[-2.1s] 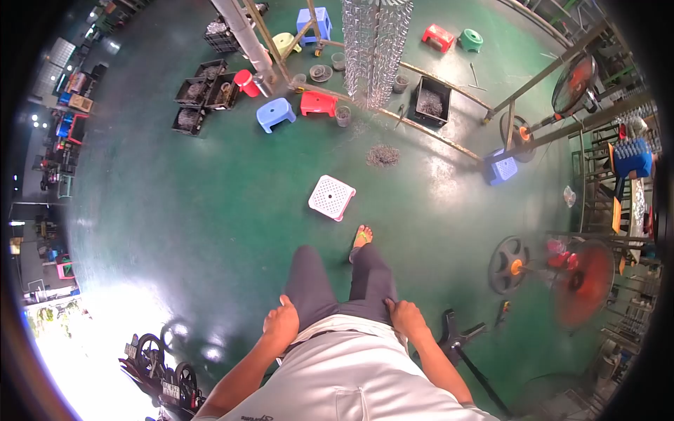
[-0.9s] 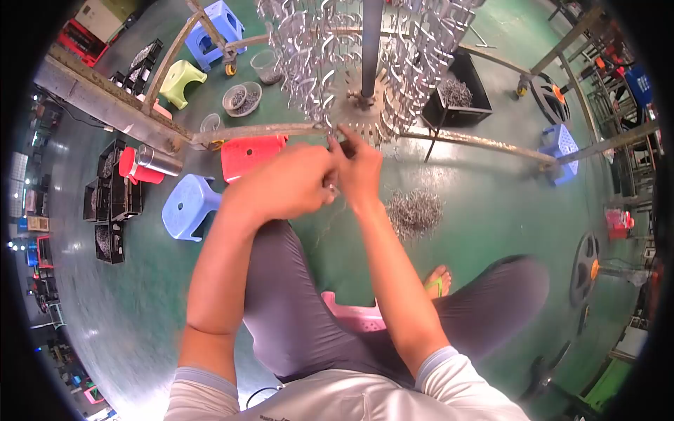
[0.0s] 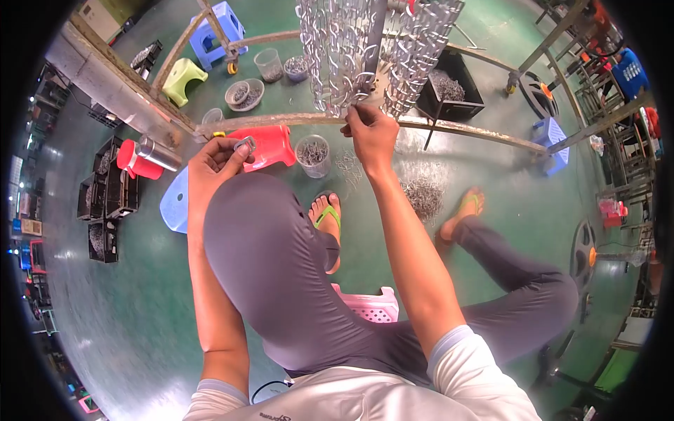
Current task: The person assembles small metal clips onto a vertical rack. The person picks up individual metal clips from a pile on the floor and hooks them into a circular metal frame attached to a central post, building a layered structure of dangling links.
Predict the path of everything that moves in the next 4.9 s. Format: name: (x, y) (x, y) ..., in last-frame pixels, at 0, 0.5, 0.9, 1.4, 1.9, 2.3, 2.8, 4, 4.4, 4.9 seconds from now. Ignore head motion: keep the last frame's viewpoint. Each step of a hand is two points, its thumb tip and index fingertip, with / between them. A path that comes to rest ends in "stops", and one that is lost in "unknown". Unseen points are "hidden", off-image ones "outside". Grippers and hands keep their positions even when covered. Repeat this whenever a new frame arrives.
vertical rack with dangling metal clips: (371, 53) (368, 79) (364, 73) (366, 109) stops
silver buckle-shaped metal clip: (244, 145) (275, 156) (289, 154) (342, 133) (352, 134) (343, 128) (330, 153) (346, 165) (356, 150) (351, 138)
left hand: (247, 147)/(246, 147) (277, 156)/(274, 155) (288, 153)/(286, 153) (344, 133)/(349, 118) (350, 132)/(353, 127) (341, 128)/(341, 117) (329, 153)/(324, 140) (344, 169)/(346, 163) (351, 155)/(354, 145) (345, 150)/(349, 133)
right hand: (351, 110)/(352, 106) (376, 119)/(378, 115) (368, 125)/(371, 122) (361, 139)/(362, 134) (370, 172)/(372, 177) (392, 226)/(395, 224) (395, 230)/(397, 229) (379, 182)/(380, 186) (366, 147)/(366, 148) (352, 141)/(358, 138)

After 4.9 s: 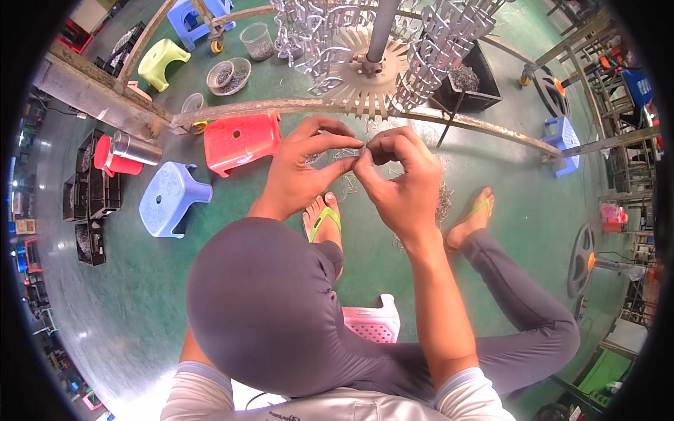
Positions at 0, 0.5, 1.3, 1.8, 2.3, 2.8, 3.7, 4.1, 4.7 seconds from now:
vertical rack with dangling metal clips: (379, 47) (399, 45) (391, 40) (389, 49) (396, 41) (398, 74) (395, 78) (393, 80) (397, 73)
silver buckle-shaped metal clip: (362, 149) (354, 141) (358, 123) (366, 131) (383, 124) (394, 115) (392, 115) (391, 115) (395, 132)
left hand: (354, 164)/(360, 141) (350, 151)/(348, 142) (349, 134)/(346, 125) (355, 134)/(356, 124) (375, 132)/(376, 119) (392, 121)/(392, 112) (394, 109)/(389, 107) (394, 124)/(385, 119) (385, 145)/(384, 134)
right hand: (364, 154)/(373, 150) (371, 108)/(386, 99) (372, 118)/(377, 120) (367, 144)/(373, 141) (375, 139)/(386, 143) (433, 175)/(440, 172) (391, 252)/(396, 251) (401, 175)/(410, 169) (400, 141)/(404, 132)

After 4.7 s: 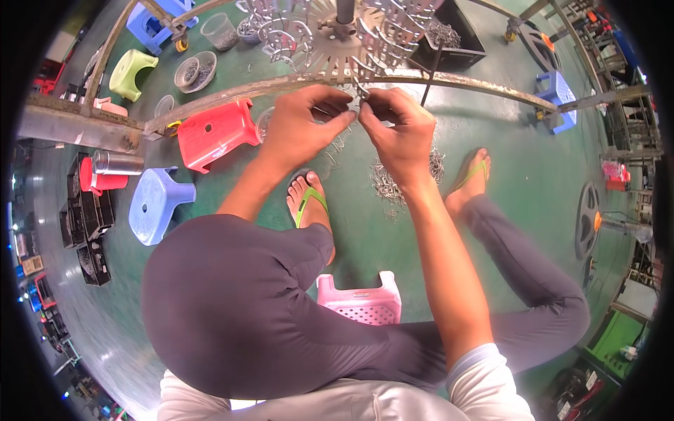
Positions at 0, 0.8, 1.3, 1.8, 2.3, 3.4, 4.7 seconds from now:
vertical rack with dangling metal clips: (345, 29) (342, 7) (344, 1) (339, 56) (331, 53) (401, 46) outside
silver buckle-shaped metal clip: (358, 97) (356, 83) (354, 87) (353, 115) (362, 126) (412, 114) (387, 110)
left hand: (349, 112)/(348, 101) (341, 100)/(337, 96) (344, 95)/(353, 92) (347, 128)/(359, 130) (362, 203)/(361, 197) (382, 218)/(377, 209) (375, 208)/(375, 205)
right hand: (365, 106)/(369, 95) (355, 74)/(364, 71) (354, 89)/(362, 97) (364, 125)/(369, 123) (368, 142)/(380, 139) (427, 133)/(422, 131) (400, 129)/(405, 124)

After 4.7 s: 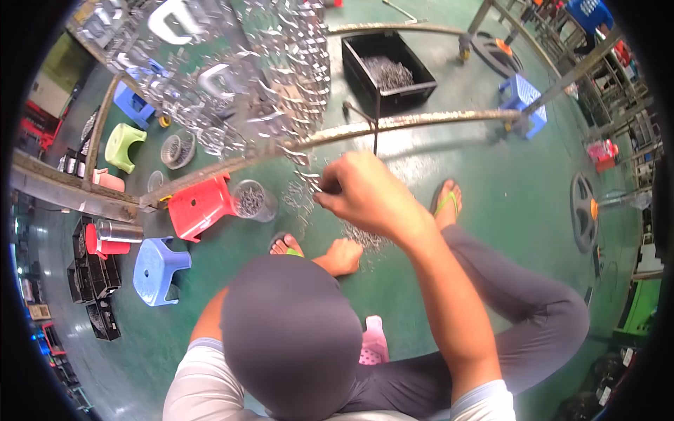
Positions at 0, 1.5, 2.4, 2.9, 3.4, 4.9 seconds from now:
vertical rack with dangling metal clips: (232, 74) (235, 87) (237, 55) (210, 8) outside hidden
silver buckle-shaped metal clip: (310, 181) (302, 173) (292, 174) (292, 182) (293, 179) hidden
left hand: (350, 260)/(349, 256) (263, 208)/(268, 200) (281, 189)/(274, 178) (270, 195)/(271, 191) (259, 184)/(265, 175) unknown
right hand: (322, 196)/(329, 189) (302, 196)/(315, 197) (294, 193)/(307, 198) (297, 197)/(310, 202) (298, 201)/(313, 203) unknown

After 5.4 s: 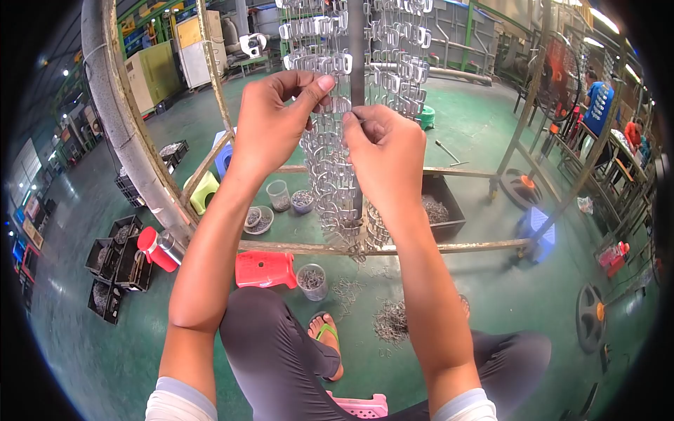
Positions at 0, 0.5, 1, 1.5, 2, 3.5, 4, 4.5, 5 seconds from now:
vertical rack with dangling metal clips: (358, 111) (361, 121) (347, 124) (341, 126) (350, 131) (347, 204) (359, 208) (356, 210) (350, 229)
silver buckle-shaped metal clip: (359, 256) (359, 256) (359, 256) (359, 256) hidden (347, 264) (359, 262) (359, 253) (353, 257)
left hand: (332, 82)/(324, 95) (349, 88)/(338, 95) (344, 86)/(330, 90) (350, 81)/(338, 84) (349, 82)/(344, 89) (344, 92)/(337, 95) (284, 201)/(288, 189) (335, 284)/(333, 280) (355, 258)/(355, 253)
right hand: (349, 118)/(353, 119) (356, 126)/(362, 134) (363, 110)/(364, 115) (369, 112)/(365, 117) (358, 57)/(364, 62) (338, 269)/(351, 260) (353, 262)/(365, 255) (355, 255)/(368, 256) (350, 262)/(362, 250)

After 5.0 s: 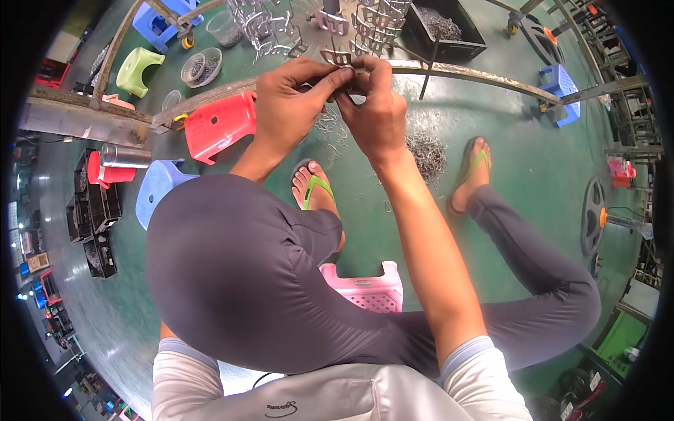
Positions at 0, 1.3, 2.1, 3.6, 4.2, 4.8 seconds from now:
vertical rack with dangling metal clips: (329, 26) (331, 20) (332, 16) (350, 11) (341, 50) (331, 19)
silver buckle-shaped metal clip: (343, 76) (336, 60) (352, 70) (362, 66) (365, 77) (371, 70)
left hand: (345, 78)/(344, 69) (347, 81)/(336, 69) (343, 85)/(344, 73) (333, 59)/(345, 67) (371, 149)/(376, 149) (396, 211)/(395, 206)
right hand: (335, 87)/(356, 63) (357, 94)/(364, 82) (350, 80)/(354, 68) (356, 68)/(363, 73) (370, 91)/(370, 95) (393, 86)/(396, 90)

